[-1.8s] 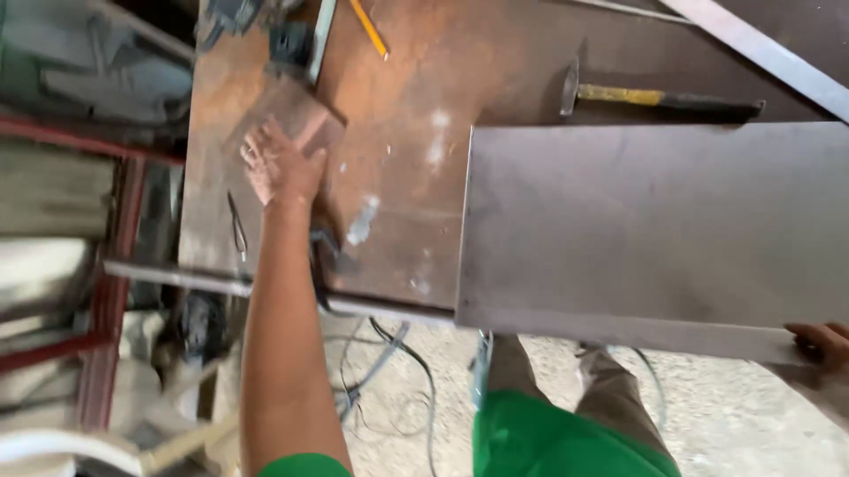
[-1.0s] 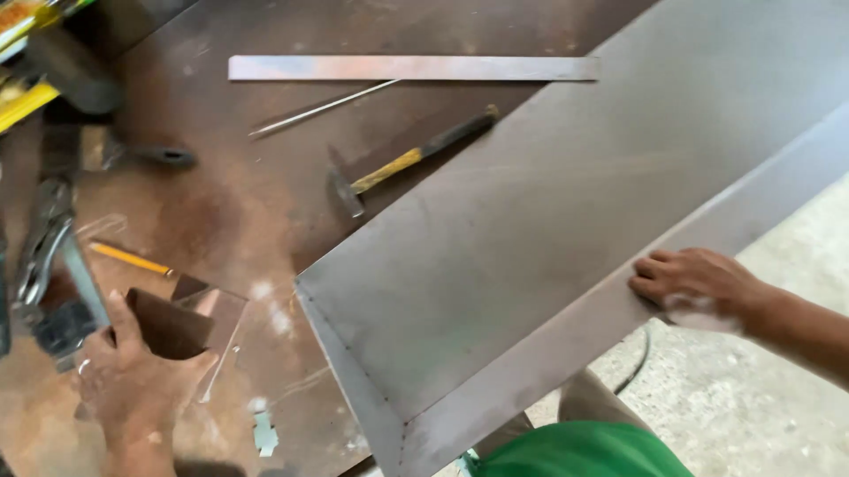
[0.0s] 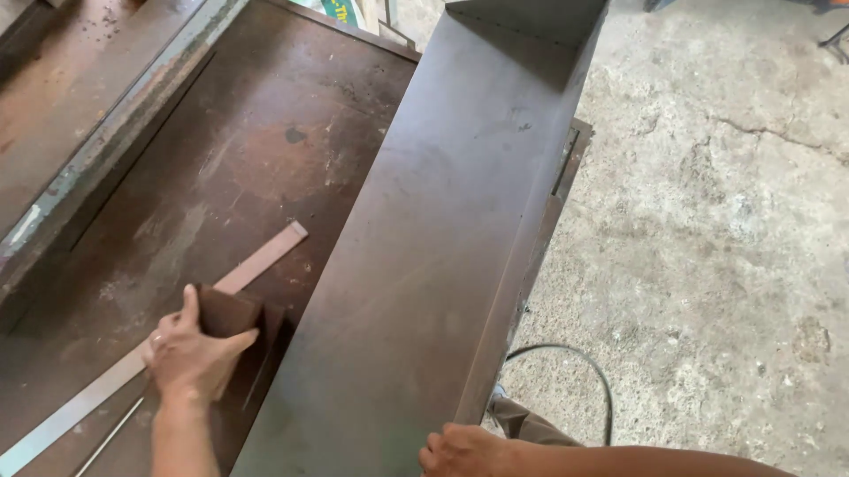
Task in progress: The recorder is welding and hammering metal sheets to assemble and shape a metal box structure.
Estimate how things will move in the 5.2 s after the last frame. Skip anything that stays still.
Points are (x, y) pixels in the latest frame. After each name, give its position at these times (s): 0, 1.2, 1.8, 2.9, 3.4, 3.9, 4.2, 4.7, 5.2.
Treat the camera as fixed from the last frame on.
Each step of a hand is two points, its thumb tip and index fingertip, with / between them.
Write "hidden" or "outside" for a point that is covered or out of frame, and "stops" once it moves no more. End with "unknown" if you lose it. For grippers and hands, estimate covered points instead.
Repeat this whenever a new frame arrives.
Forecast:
large folded sheet-metal box: (431, 252) (462, 314) (444, 320) (454, 307) (461, 303) (460, 330) (457, 304) (458, 296) (382, 311)
rusty steel I-beam block: (232, 338) (232, 323) (269, 344) (229, 317) (206, 333) hidden hidden hidden hidden
left hand: (252, 340)/(186, 291) (200, 322)/(179, 325) (247, 398)/(235, 445) (184, 354)/(176, 362) (172, 329)/(172, 345) (252, 321)/(230, 343) (290, 372)/(255, 436) (280, 369)/(248, 435) (167, 371)/(117, 446)
right hand: (444, 465)/(444, 462) outside/(470, 459) (482, 476)/(484, 464) outside/(476, 460) (475, 474)/(476, 464) outside/(482, 467) outside (561, 230)/(567, 230) (486, 241)/(499, 252)

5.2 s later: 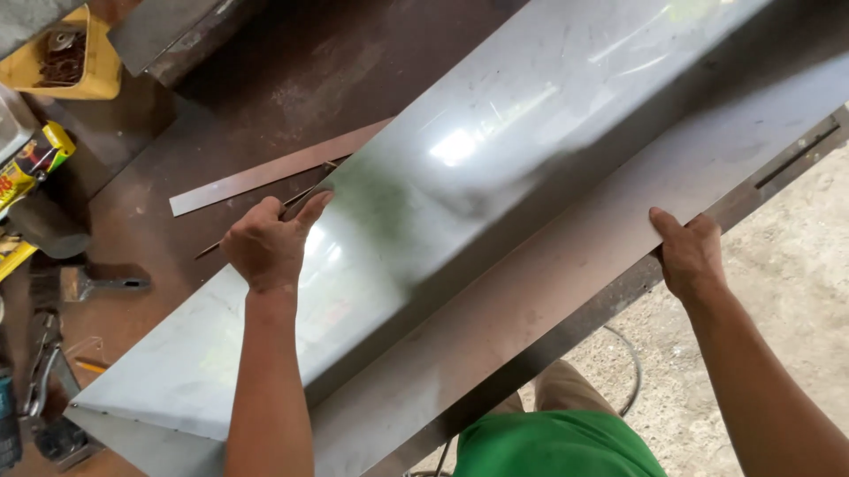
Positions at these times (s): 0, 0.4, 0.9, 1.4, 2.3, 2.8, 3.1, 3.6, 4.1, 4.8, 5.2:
large folded sheet-metal box: (491, 225) (473, 218) (477, 183) (477, 183) (465, 185) (428, 203) (408, 192) (403, 201) (461, 225) (437, 224) (438, 234)
left hand: (329, 195)/(276, 237) (334, 301)/(308, 305) outside outside outside outside outside (342, 466)/(289, 462) (352, 459)/(301, 465) (346, 453)/(299, 451) (344, 461)/(294, 449)
right hand: (657, 209)/(660, 226) (705, 225)/(660, 240) (707, 342)/(692, 321) (631, 406)/(629, 392) (453, 377)/(486, 328) (491, 348)/(505, 299) (509, 303)/(506, 281) (512, 302)/(510, 276) (497, 358)/(501, 286) (491, 348)/(510, 295) (484, 357)/(518, 298)

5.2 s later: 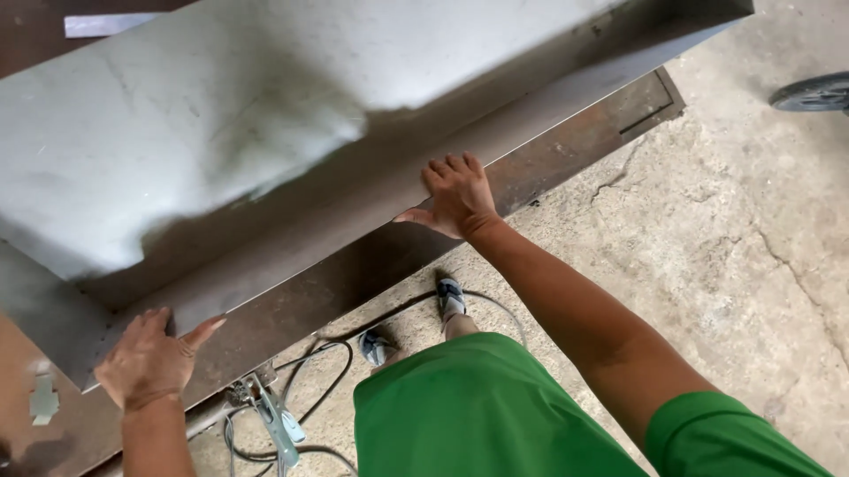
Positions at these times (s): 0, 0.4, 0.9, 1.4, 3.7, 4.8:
large folded sheet-metal box: (365, 146) (362, 142) (359, 119) (393, 94) (356, 125) (299, 144)
left hand: (223, 318)/(162, 313) (230, 319)/(169, 317) (355, 265)/(316, 236) (379, 252)/(337, 208) (401, 233)/(398, 223) (368, 221)/(401, 253)
right hand: (393, 218)/(432, 170) (396, 220)/(432, 173) (393, 176)/(399, 142) outside outside unknown

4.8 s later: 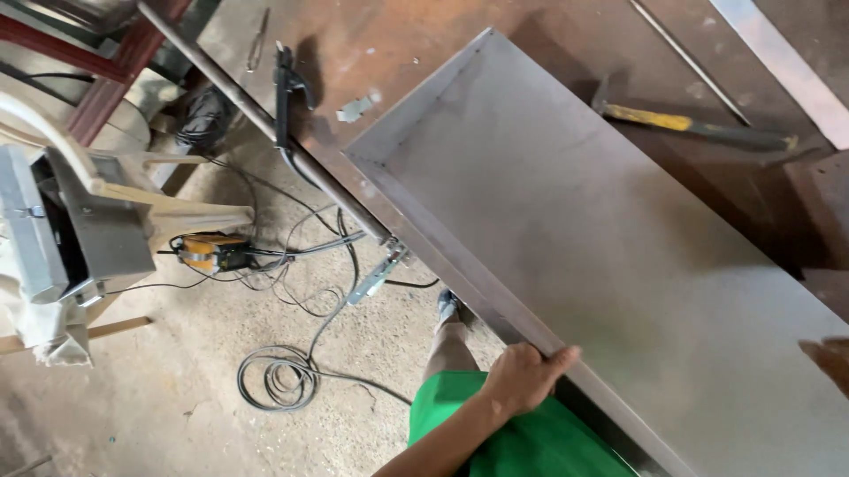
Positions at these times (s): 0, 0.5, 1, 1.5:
large folded sheet-metal box: (637, 272) (585, 251) (543, 235) (479, 353)
small notched metal plate: (354, 109) (354, 109) (331, 121) (366, 278)
left hand: (571, 353)/(547, 383) (358, 114)/(335, 120) (330, 130)/(328, 126) (350, 298)/(361, 279)

